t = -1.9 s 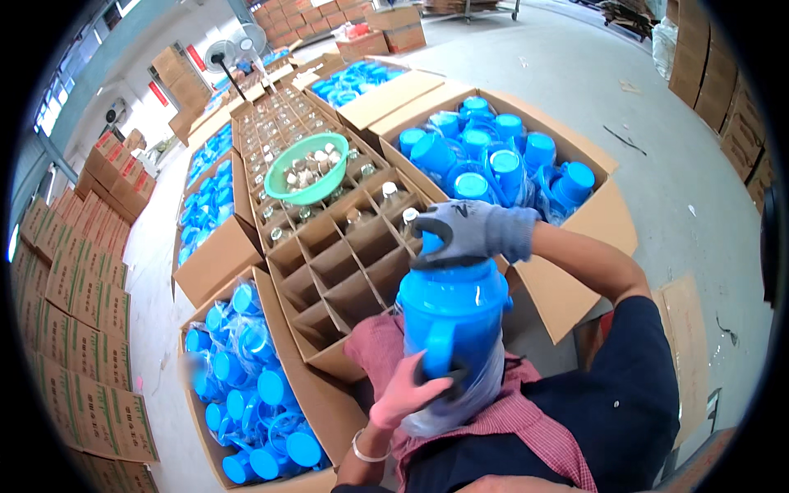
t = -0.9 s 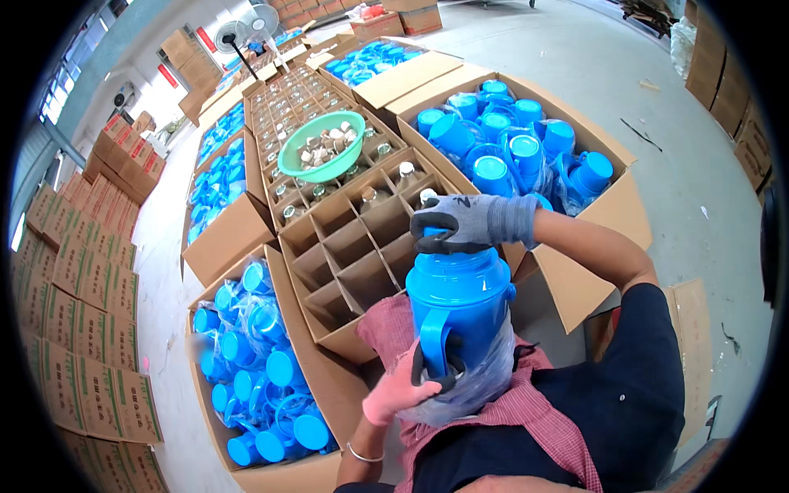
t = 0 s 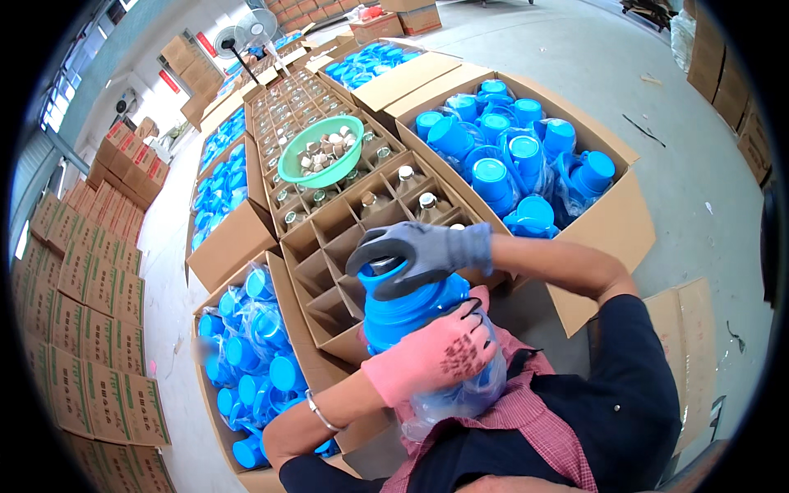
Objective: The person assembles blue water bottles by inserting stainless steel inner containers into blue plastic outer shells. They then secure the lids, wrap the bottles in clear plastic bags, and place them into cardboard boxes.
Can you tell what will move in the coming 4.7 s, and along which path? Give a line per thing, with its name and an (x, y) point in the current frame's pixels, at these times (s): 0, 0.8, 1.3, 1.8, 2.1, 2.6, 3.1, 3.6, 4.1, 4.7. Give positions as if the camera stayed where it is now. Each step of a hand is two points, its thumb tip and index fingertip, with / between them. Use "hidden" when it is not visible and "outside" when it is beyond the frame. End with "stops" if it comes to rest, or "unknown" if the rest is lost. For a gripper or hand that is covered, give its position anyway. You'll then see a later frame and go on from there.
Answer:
blue thermos in plastic bag: (425, 323) (415, 333) (445, 317) (452, 278) (467, 213) (556, 173) (556, 158) (561, 204) stops
blue thermos shell with handle: (577, 189) (577, 189) (577, 189) (577, 189) (577, 189) (577, 189) (577, 189) (577, 189) (584, 187) (585, 168)
blue cup lid: (595, 169) (595, 169) (595, 169) (595, 169) (595, 169) (595, 169) (595, 169) (595, 169) (604, 176) (597, 128)
left hand: (472, 356)/(472, 346) (335, 329)/(334, 321) (363, 355)/(360, 349) (362, 306)/(355, 294) (413, 254)/(415, 244) (486, 189)/(492, 185) (495, 164)/(503, 166) (473, 279)/(471, 254) (487, 282)/(489, 264) (480, 269)/(478, 253)
right hand: (379, 294)/(355, 270) (484, 305)/(461, 300) (480, 271)/(467, 261) (514, 236)/(486, 209) (573, 148)/(575, 110) (499, 189)/(486, 150) (546, 123)/(570, 102) (565, 171)/(576, 156) (573, 175)/(573, 171) (600, 113)/(596, 113)

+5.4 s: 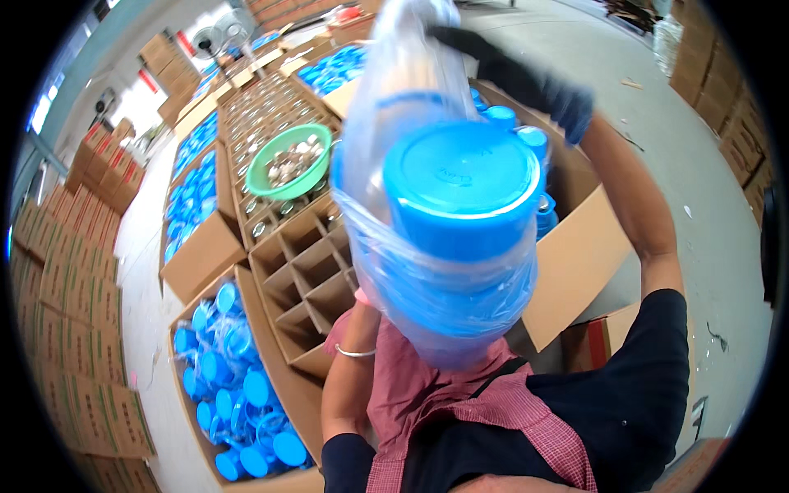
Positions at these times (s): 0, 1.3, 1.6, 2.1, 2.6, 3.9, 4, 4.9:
blue thermos shell with handle: (446, 290) (401, 341) (405, 335) (398, 339) (390, 341) (392, 341) (391, 340) (388, 335)
blue cup lid: (462, 185) (363, 253) (365, 213) (547, 205) (535, 204) stops
blue thermos shoulder with spout: (454, 253) (382, 288) (387, 277) (363, 280) (370, 280) (377, 283) (376, 282) (373, 276)
left hand: (399, 238)/(405, 219) (342, 269)/(329, 247) (359, 279)/(322, 239) (332, 267)/(339, 257) (340, 265)/(345, 253) (357, 287)/(354, 267) (356, 290)/(353, 267) (354, 283)/(347, 277)
right hand: (465, 50)/(442, 38) (365, 239)/(357, 230) (384, 201)/(364, 188) (547, 210)/(560, 200) (369, 250)/(363, 225) (356, 269)/(337, 256) (356, 269)/(336, 257) (358, 246)/(331, 245)

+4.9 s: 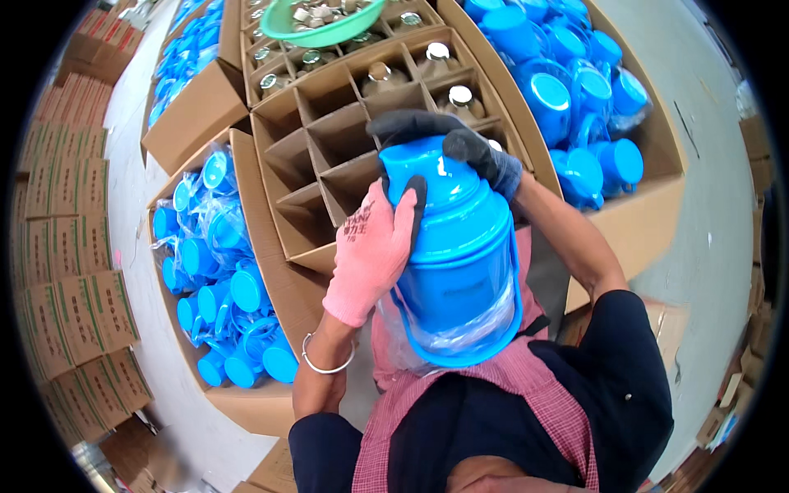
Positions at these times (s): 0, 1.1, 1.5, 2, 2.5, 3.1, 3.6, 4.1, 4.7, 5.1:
blue thermos shell with handle: (456, 299) (446, 300) (442, 298) (439, 294) (444, 300) (439, 306) (438, 267) stops
blue thermos shoulder with spout: (440, 197) (432, 200) (431, 210) (427, 211) (437, 208) (429, 206) (422, 172) (423, 124) (336, 150) (349, 36)
silver inner container: (493, 148) (493, 148) (493, 148) (493, 148) (493, 148) (493, 148) (487, 156) (483, 162) (492, 71) (464, 62)
left hand: (408, 201)/(389, 182) (382, 192)/(402, 184) (389, 223)/(380, 192) (365, 193)/(368, 171) (404, 191)/(391, 160) (415, 203)/(381, 143) (451, 183)/(376, 107) (433, 214)/(392, 107) (318, 180)/(300, 170) (300, 70)/(282, 53)
right hand: (441, 155)/(379, 134) (436, 164)/(410, 126) (447, 156)/(400, 144) (396, 170)/(389, 120) (429, 156)/(413, 106) (425, 162)/(406, 101) (432, 164)/(411, 97) (474, 171)/(474, 138) (506, 53)/outside (465, 49)/outside

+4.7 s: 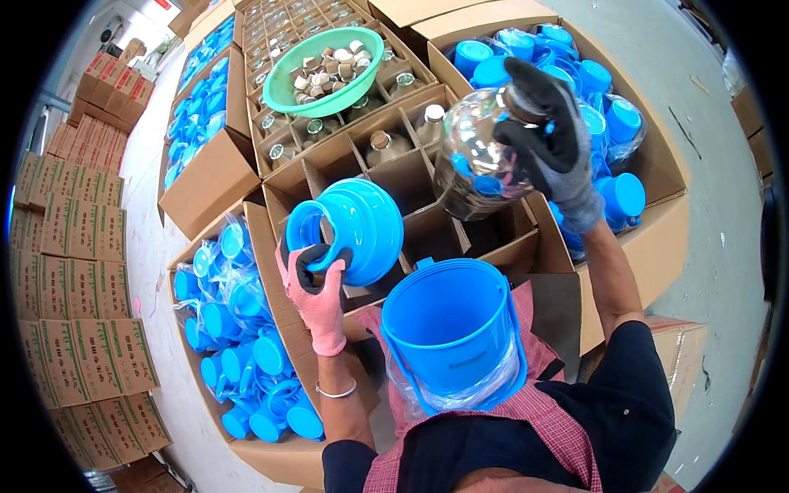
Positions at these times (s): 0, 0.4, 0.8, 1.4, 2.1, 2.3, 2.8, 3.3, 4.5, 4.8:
blue thermos shell with handle: (452, 339) (452, 339) (452, 339) (452, 339) (452, 339) (452, 339) (452, 339) (463, 371) (484, 428) (506, 420)
blue thermos shoulder with spout: (349, 232) (350, 125) (447, 129) (432, 138) (420, 134) (357, 68) (351, 109) (431, 255) (487, 349) (524, 296)
silver inner container: (487, 154) (459, 148) (443, 138) (424, 138) (431, 165) (399, 161) (418, 247) (441, 313) (487, 294) hidden
left hand: (334, 260)/(317, 251) (308, 166)/(290, 144) (460, 161)/(397, 88) (448, 156)/(372, 90) (394, 159)/(365, 103) (271, 77)/(288, 49) (254, 100)/(313, 85) (378, 238)/(397, 219) (413, 299)/(444, 284) (438, 366)/(446, 344)
right hand: (499, 131)/(515, 71) (460, 133)/(482, 63) (541, 95)/(500, 70) (494, 109)/(459, 106) (481, 96)/(445, 86) (457, 47)/(421, 43) (445, 100)/(409, 130) (494, 252)/(467, 229) (479, 332)/(431, 249) (506, 272)/(495, 224)

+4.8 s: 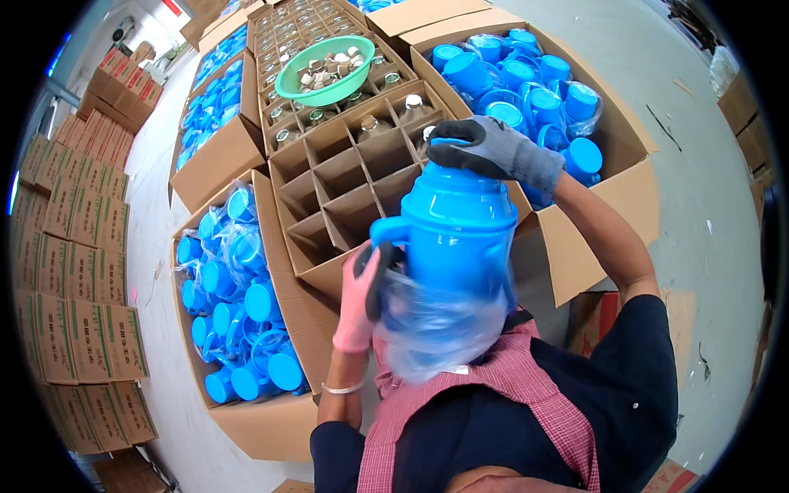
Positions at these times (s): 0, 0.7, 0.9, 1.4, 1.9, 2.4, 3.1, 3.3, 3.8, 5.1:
blue thermos shell with handle: (450, 281) (471, 289) (469, 289) (465, 289) (458, 298) (453, 303) (418, 286) (419, 259) (450, 242) (575, 111)
blue thermos shoulder with spout: (459, 191) (482, 215) (477, 210) (466, 214) (445, 224) (446, 227) (321, 258) (323, 292) hidden (589, 86)
silver inner container: hidden hidden hidden hidden hidden (455, 171) hidden hidden hidden (590, 91)
left hand: (391, 254)/(403, 249) (443, 296)/(446, 276) (438, 312)/(441, 282) (414, 277)/(424, 266) (424, 331)/(426, 297) (408, 353)/(404, 302) (342, 255)/(337, 226) (317, 258)/(320, 249) (356, 258)/(357, 258) (539, 110)/(557, 114)
right hand: (435, 162)/(429, 140) (478, 181)/(454, 146) (478, 192)/(453, 158) (467, 184)/(448, 168) (441, 207)/(430, 164) (445, 203)/(413, 167) (533, 206)/(529, 191) (514, 252)/(495, 235) (495, 194)/(485, 168) (583, 112)/(598, 69)

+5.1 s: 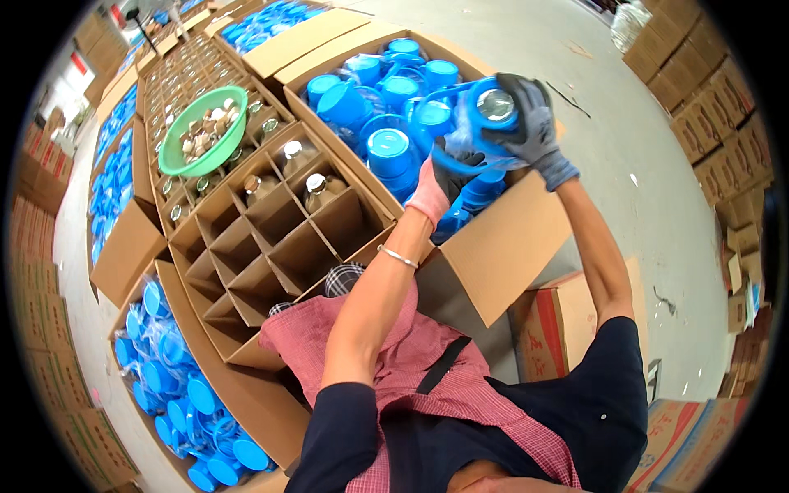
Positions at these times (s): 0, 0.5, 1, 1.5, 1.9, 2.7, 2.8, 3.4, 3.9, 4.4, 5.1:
blue thermos shell with handle: (478, 138) (530, 140) (494, 154) (494, 154) (494, 154) (497, 150) (497, 149) (507, 156) stops
blue thermos shoulder with spout: (493, 111) hidden hidden hidden (464, 168) (514, 148) (515, 147) hidden hidden (519, 148) (519, 148)
silver inner container: (496, 106) hidden hidden hidden hidden hidden hidden hidden hidden (522, 144) (522, 144)
blue thermos in plastic bag: (440, 78) (440, 78) (440, 78) (440, 78) (440, 78) (440, 78) (440, 78) (432, 82) (450, 84) (458, 19) (328, 333)
left hand: (437, 137)/(459, 135) (296, 428)/(299, 417) (361, 411)/(367, 416) (354, 381)/(350, 384) (283, 343)/(287, 326) (342, 300)/(329, 275) (346, 297)/(334, 273) (446, 232)/(454, 197) (410, 241)/(410, 210) (369, 112)/(337, 88) (253, 290)/(266, 280)
right hand: (489, 131)/(504, 79) (545, 124)/(550, 123) (534, 147)/(537, 137) (411, 198)/(397, 175) (307, 359)/(271, 346) (516, 139)/(530, 136) (512, 142)/(529, 138) (450, 93)/(472, 82) (487, 80)/(492, 82) outside (267, 254)/(256, 221)

